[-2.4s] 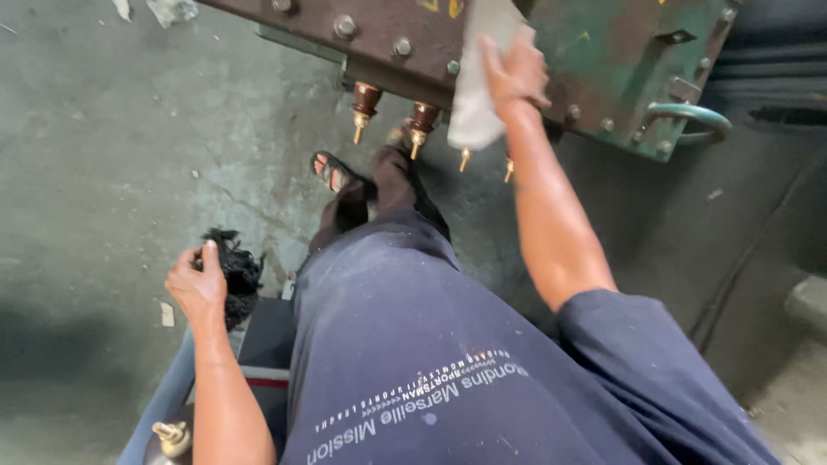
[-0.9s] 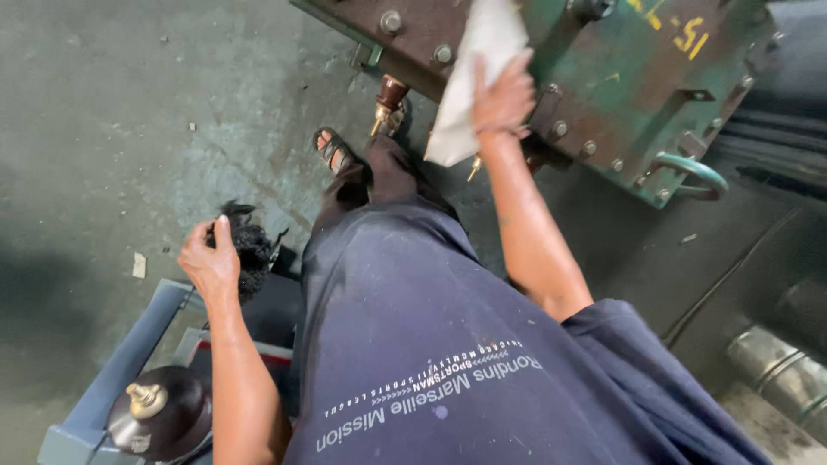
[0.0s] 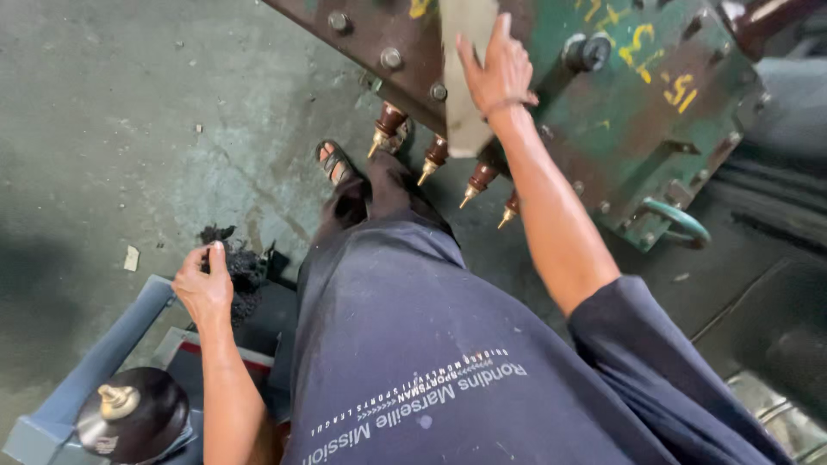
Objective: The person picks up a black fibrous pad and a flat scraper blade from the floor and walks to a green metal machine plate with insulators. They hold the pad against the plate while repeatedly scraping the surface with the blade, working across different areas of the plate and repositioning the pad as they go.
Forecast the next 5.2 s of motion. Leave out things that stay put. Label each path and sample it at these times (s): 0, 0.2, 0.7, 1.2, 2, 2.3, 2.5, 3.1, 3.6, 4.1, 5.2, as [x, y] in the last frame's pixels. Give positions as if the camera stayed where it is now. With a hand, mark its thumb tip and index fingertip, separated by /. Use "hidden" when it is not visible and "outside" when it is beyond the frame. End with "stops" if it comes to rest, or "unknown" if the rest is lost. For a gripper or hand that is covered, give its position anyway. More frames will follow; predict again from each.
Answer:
black fibrous pad: [243, 274] [253, 278] [245, 260] [187, 218] [144, 191] [150, 184] [153, 172] [198, 156] [179, 142] [169, 118] [61, 160]
flat metal scraper blade: [465, 71] [496, 70] [418, 76] [460, 67] [420, 108] [414, 95] [396, 64] outside outside outside [412, 56]
left hand: [217, 243]/[209, 248] [227, 246]/[220, 252] [218, 229]/[212, 235] [170, 174]/[162, 177] [125, 141]/[121, 145] [128, 139]/[126, 142] [139, 130]/[136, 129] [206, 97]/[218, 99] [170, 91]/[179, 80] [154, 39]/[172, 40] outside/[10, 109]
right hand: [477, 26]/[522, 16] [474, 42]/[521, 30] [441, 39]/[480, 44] [467, 36]/[492, 63] [427, 78]/[458, 94] [428, 77]/[452, 94] [408, 34]/[437, 52] outside outside outside [420, 24]/[445, 40]

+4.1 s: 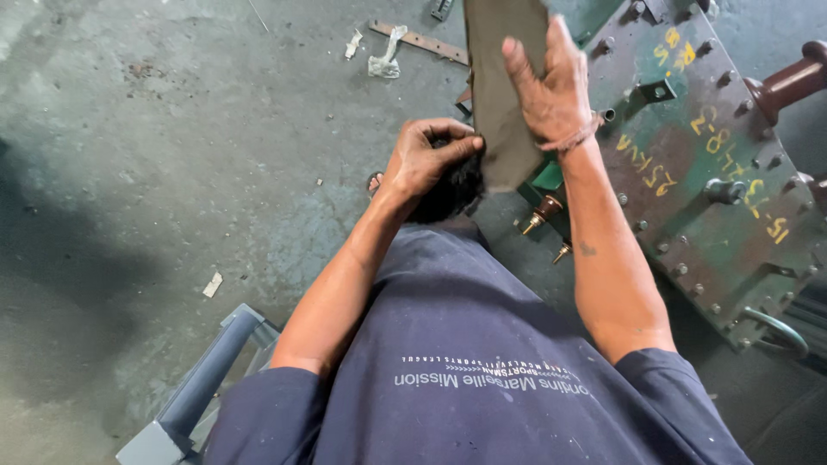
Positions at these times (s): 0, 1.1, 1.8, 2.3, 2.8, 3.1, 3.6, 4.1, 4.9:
black fibrous pad: [452, 189] [277, 194] [310, 200] [311, 221] [295, 255] [321, 222] [323, 191] [333, 175] [308, 264]
flat metal scraper blade: [504, 88] [571, 171] [605, 163] [644, 131] [587, 105] [602, 88] [643, 137] [645, 133] [617, 212]
left hand: [477, 142]/[475, 143] [262, 141]/[260, 152] [326, 168]/[302, 143] [313, 179]/[301, 176] [293, 209]/[281, 206] [321, 182]/[309, 178] [326, 152]/[316, 148] [342, 140]/[333, 136] [314, 221]/[303, 220]
right hand: [498, 49]/[532, 41] [587, 152]/[597, 165] [610, 140]/[634, 146] [636, 95]/[656, 103] [597, 88]/[622, 85] [590, 73]/[608, 80] [624, 132]/[650, 116] [638, 123]/[660, 112] [615, 195]/[646, 200]

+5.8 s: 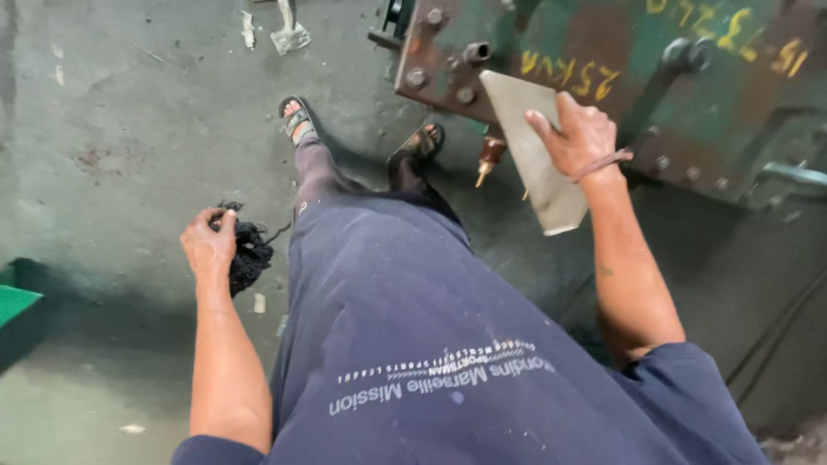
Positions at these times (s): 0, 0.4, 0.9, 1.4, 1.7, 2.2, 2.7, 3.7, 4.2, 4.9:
black fibrous pad: [248, 253] [179, 206] [163, 171] [126, 36] outside outside outside outside outside outside
flat metal scraper blade: [532, 149] [481, 143] [491, 159] [466, 177] [438, 205] [399, 184] [410, 145] [451, 157] [449, 167] [442, 88]
left hand: [231, 211]/[222, 210] [178, 160]/[168, 157] [161, 123]/[154, 119] outside outside outside outside outside outside outside
right hand: [528, 119]/[561, 119] [490, 112]/[521, 121] [506, 126]/[538, 144] [477, 157]/[500, 177] [452, 178]/[464, 209] [424, 183]/[428, 212] [445, 147]/[446, 180] [479, 121]/[493, 151] [489, 148]/[500, 175] [485, 72]/[499, 117]

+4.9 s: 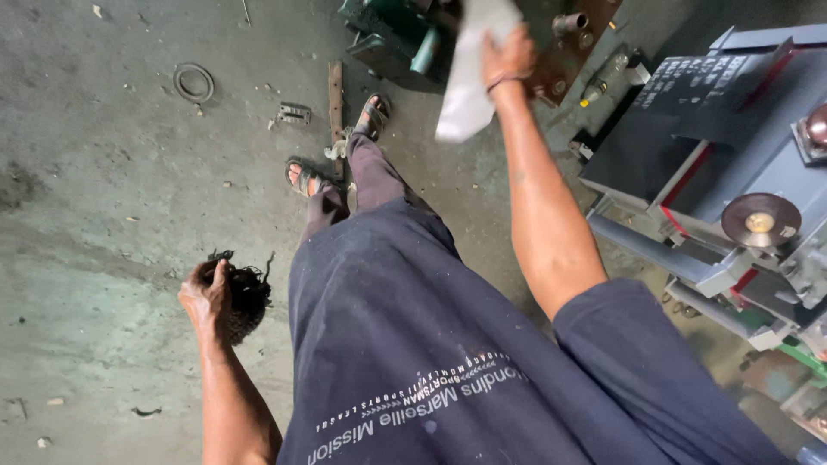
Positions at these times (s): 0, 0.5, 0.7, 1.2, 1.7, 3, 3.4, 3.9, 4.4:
black fibrous pad: [246, 297] [247, 288] [247, 291] [250, 299] [257, 282] [251, 291] [255, 292] [276, 310] [273, 293]
flat metal scraper blade: [473, 65] [485, 60] [489, 63] [495, 75] [486, 59] [473, 25] outside outside outside
left hand: [223, 262]/[216, 263] [223, 253]/[218, 255] [223, 256]/[218, 258] [225, 264]/[218, 264] [230, 248]/[224, 248] [224, 252]/[217, 255] [228, 249]/[219, 251] [248, 269]/[239, 273] [248, 250]/[238, 253]
right hand: [475, 16]/[518, 7] [488, 10]/[517, 13] [484, 22]/[503, 26] [502, 37]/[520, 51] [482, 14]/[503, 19] outside outside outside outside

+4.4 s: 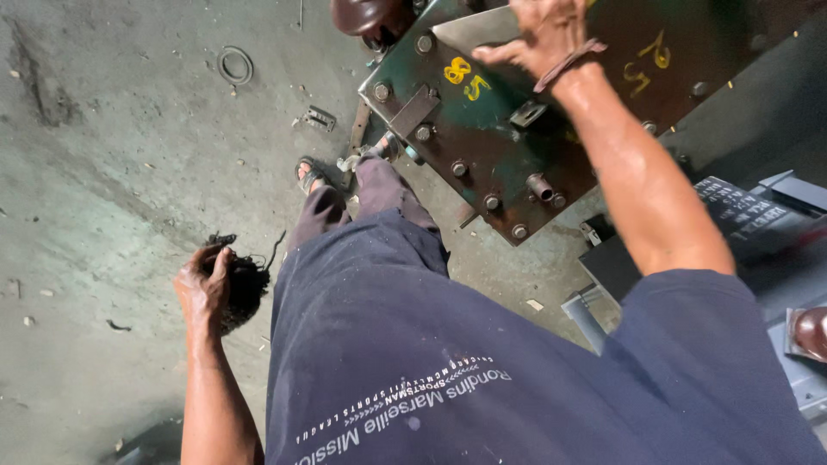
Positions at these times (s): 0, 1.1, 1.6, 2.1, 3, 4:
black fibrous pad: [242, 287] [220, 200] [222, 255] [339, 137] [615, 82] [615, 82]
flat metal scraper blade: [498, 39] [586, 30] [579, 24] [693, 108] [389, 136] [389, 103]
left hand: [226, 250]/[218, 248] [212, 159]/[205, 153] [209, 215]/[202, 211] [335, 128]/[318, 110] [400, 164]/[436, 126] [409, 115]/[437, 75]
right hand: [489, 47]/[531, 19] [563, 11]/outside outside [791, 33]/outside [452, 149]/[442, 131] [450, 80]/[444, 110]

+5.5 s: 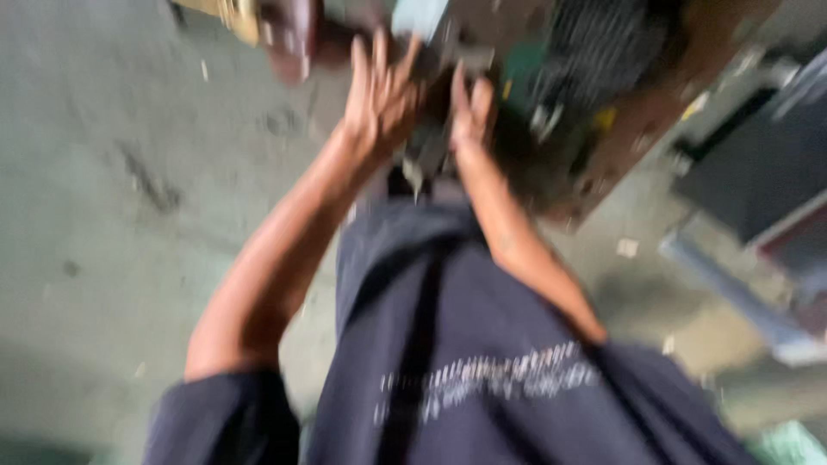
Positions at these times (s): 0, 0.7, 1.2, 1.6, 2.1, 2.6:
flat metal scraper blade: [411, 88] [423, 69] [440, 44] [433, 31] outside hidden
left hand: [423, 111]/[445, 71] [454, 84]/[477, 45] [452, 94]/[478, 60] [460, 59]/[490, 6] [456, 44]/outside unknown
right hand: [461, 75]/[470, 69] [479, 61]/[478, 55] [493, 57]/[505, 26] [510, 36]/[529, 5] outside unknown

